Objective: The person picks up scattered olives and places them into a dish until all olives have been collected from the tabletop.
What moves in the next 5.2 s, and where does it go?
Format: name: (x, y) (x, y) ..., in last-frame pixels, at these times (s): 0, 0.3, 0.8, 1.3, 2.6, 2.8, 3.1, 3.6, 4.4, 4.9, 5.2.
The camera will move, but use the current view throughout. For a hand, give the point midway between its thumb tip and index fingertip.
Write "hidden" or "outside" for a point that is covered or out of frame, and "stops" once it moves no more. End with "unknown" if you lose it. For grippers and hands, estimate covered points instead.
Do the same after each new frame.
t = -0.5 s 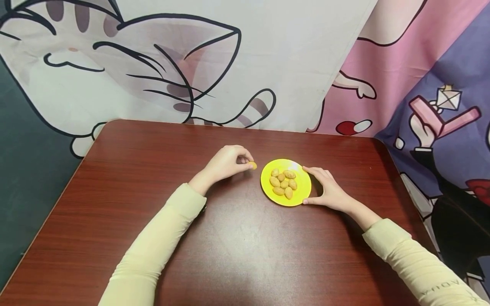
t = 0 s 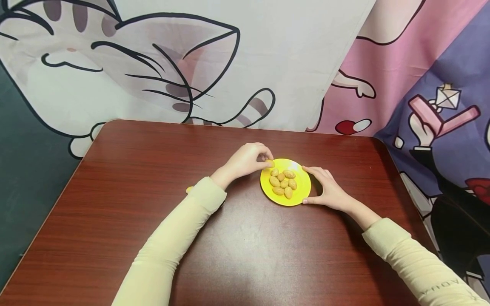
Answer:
yellow olive: (270, 163) (276, 163) (281, 166) stops
left hand: (271, 163) (278, 164) (283, 166) (282, 166) (277, 165) (272, 163) (265, 159) (247, 155) (215, 162) (201, 172) (193, 174)

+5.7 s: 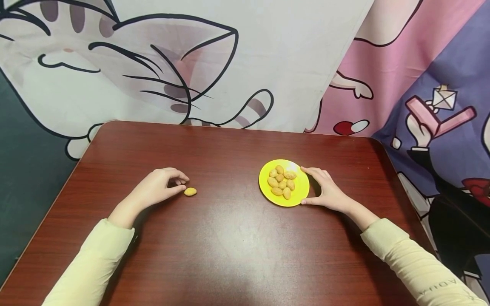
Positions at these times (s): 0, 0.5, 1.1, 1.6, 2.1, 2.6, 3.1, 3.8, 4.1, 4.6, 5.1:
yellow olive: (190, 191) (190, 191) (191, 191) (194, 184) (205, 177) (223, 173) (244, 170) (271, 171) (282, 173) (296, 176) (297, 179)
left hand: (184, 185) (186, 193) (188, 192) (191, 185) (203, 178) (222, 174) (244, 171) (271, 172) (282, 174) (298, 176) (300, 179)

